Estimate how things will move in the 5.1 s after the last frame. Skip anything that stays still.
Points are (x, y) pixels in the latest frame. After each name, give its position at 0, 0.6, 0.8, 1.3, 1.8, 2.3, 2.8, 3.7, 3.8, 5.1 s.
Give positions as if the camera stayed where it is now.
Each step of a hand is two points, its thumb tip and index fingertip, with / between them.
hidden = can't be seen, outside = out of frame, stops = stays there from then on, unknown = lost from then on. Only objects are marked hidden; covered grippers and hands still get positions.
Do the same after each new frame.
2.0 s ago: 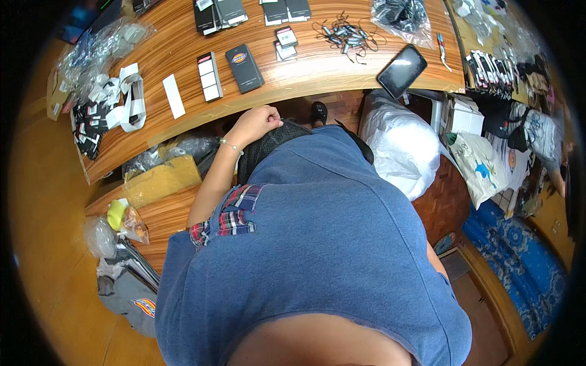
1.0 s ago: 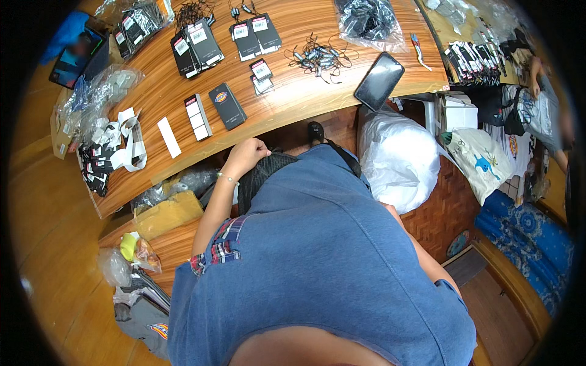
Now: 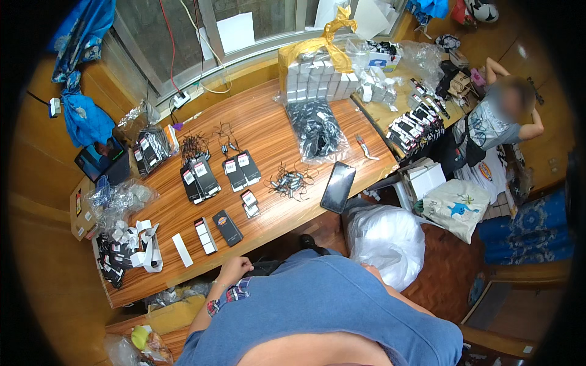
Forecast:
left hand: (253, 269)/(249, 268) (233, 294)/(230, 295) (234, 295)/(231, 296) (238, 285)/(235, 286) (247, 268)/(245, 268) (256, 266)/(256, 266) (254, 268)/(254, 268) (267, 270)/(267, 270) (267, 270)/(267, 270) (291, 279)/(291, 274)
right hand: (353, 276)/(354, 276) (333, 260)/(333, 256) (322, 259)/(321, 255) (291, 258)/(292, 253) (304, 260)/(297, 243) (325, 272)/(327, 271) (317, 266)/(319, 265) (316, 255)/(320, 254) (315, 255)/(319, 254) (298, 278)/(297, 273)

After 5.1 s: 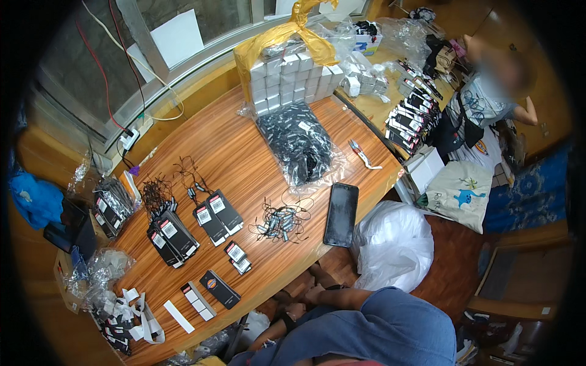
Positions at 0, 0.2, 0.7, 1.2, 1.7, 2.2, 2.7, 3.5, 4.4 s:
black smartphone: (341, 215) (341, 215) (341, 215) (341, 215) (341, 215) (341, 215) (341, 215) (341, 215) (322, 221)
left hand: (302, 309)/(300, 303) (294, 308)/(293, 300) (263, 330)/(261, 320) (234, 323)/(227, 300) (196, 331)/(185, 309) (193, 327)/(184, 306) (209, 325)/(205, 303) unknown
right hand: (308, 301)/(306, 296) (313, 288)/(315, 282) (313, 351)/(300, 349) unknown

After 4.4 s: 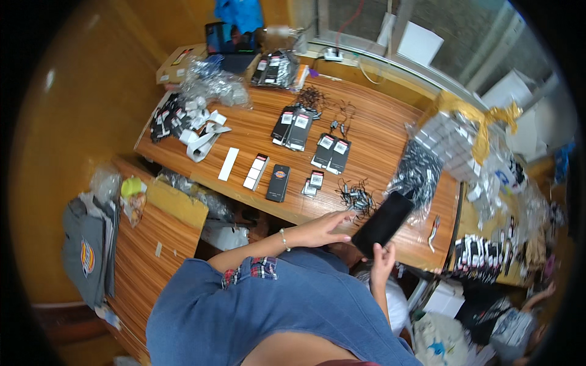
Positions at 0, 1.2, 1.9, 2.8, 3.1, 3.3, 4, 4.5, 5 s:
black smartphone: (383, 224) (252, 63) (235, 68) hidden hidden hidden hidden hidden hidden
left hand: (347, 239)/(351, 212) (237, 74)/(254, 55) (212, 62)/(215, 55) (244, 67)/(246, 56) (257, 83)/(261, 68) (283, 155)/(287, 147) (284, 184)/(286, 176) (285, 184)/(289, 178) (292, 180)/(295, 175)
right hand: (376, 243)/(378, 242) (293, 177)/(297, 171) (278, 168)/(280, 167) (308, 218)/(311, 216) (313, 216)/(316, 213) (317, 194)/(322, 183) (312, 198)/(312, 184) (313, 199)/(314, 186) (309, 201)/(311, 189)

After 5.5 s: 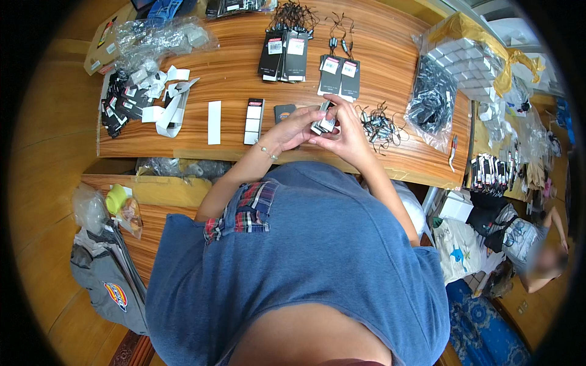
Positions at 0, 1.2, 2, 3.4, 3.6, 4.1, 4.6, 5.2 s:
black Dickies hang tag: (284, 113) (284, 113) (284, 113) (284, 113) (284, 113) (284, 113) (292, 126) (325, 141)
left hand: (323, 114)/(334, 115) (285, 130)/(286, 103) (249, 194)/(250, 193) (259, 192)/(253, 188) (258, 185)/(254, 182) (287, 127)/(283, 105) (292, 122)/(291, 106) (318, 130)/(318, 118)
right hand: (315, 134)/(331, 119) (329, 133)/(331, 119) (367, 216)/(365, 211) (363, 204)/(364, 203) (365, 193)/(365, 191) (332, 128)/(334, 112) (334, 128)/(337, 118) (333, 134)/(341, 117)

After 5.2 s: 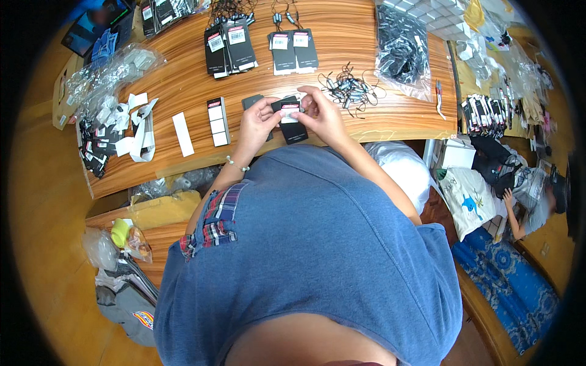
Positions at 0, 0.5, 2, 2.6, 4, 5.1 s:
black Dickies hang tag: (291, 122) (283, 114) (290, 122) (267, 83) (269, 81) (283, 108)
small barcode tag: (289, 111) (281, 102) (293, 110) (264, 77) (269, 80) hidden
black tag string with plastic seal: hidden (354, 101) (317, 76) (290, 76) (285, 74) hidden
left hand: (282, 112)/(280, 100) (273, 101)/(274, 91) (290, 103)/(296, 97) (260, 78)/(257, 65) (273, 85)/(274, 72) (244, 92)/(236, 68)
right hand: (299, 112)/(302, 92) (356, 102)/(355, 97) (353, 49)/(345, 49) (284, 78)/(287, 81) (283, 78)/(285, 82) (327, 43)/(320, 38)

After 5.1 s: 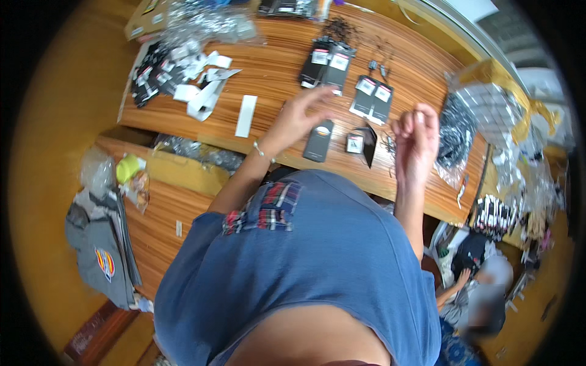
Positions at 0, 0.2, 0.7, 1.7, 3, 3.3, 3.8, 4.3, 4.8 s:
black Dickies hang tag: (369, 145) (366, 141) (359, 135) (358, 133) (360, 126) (368, 128) (359, 129) (358, 110) (356, 127)
black tag string with plastic seal: hidden hidden (381, 127) (377, 113) (383, 109) (385, 108) (383, 106) (379, 100) (369, 111)
long narrow white tag: (245, 116) (245, 117) (270, 87) (369, 115) (368, 109) (369, 111) (358, 110) (359, 116) hidden
left hand: (332, 113)/(337, 90) (254, 102)/(240, 98) (282, 94)/(266, 97) (358, 118)/(370, 105) (339, 109)/(354, 109) (349, 110)/(353, 105) (366, 120)/(363, 98) (356, 106)/(362, 96) (359, 112)/(365, 102)
right hand: (421, 115)/(418, 109) (424, 122)/(421, 115) (388, 121)/(389, 116) (383, 113)/(389, 111) (423, 102)/(416, 101) (429, 98)/(424, 96) (428, 99)/(423, 94) (396, 107)/(393, 94) (377, 115)/(379, 106)

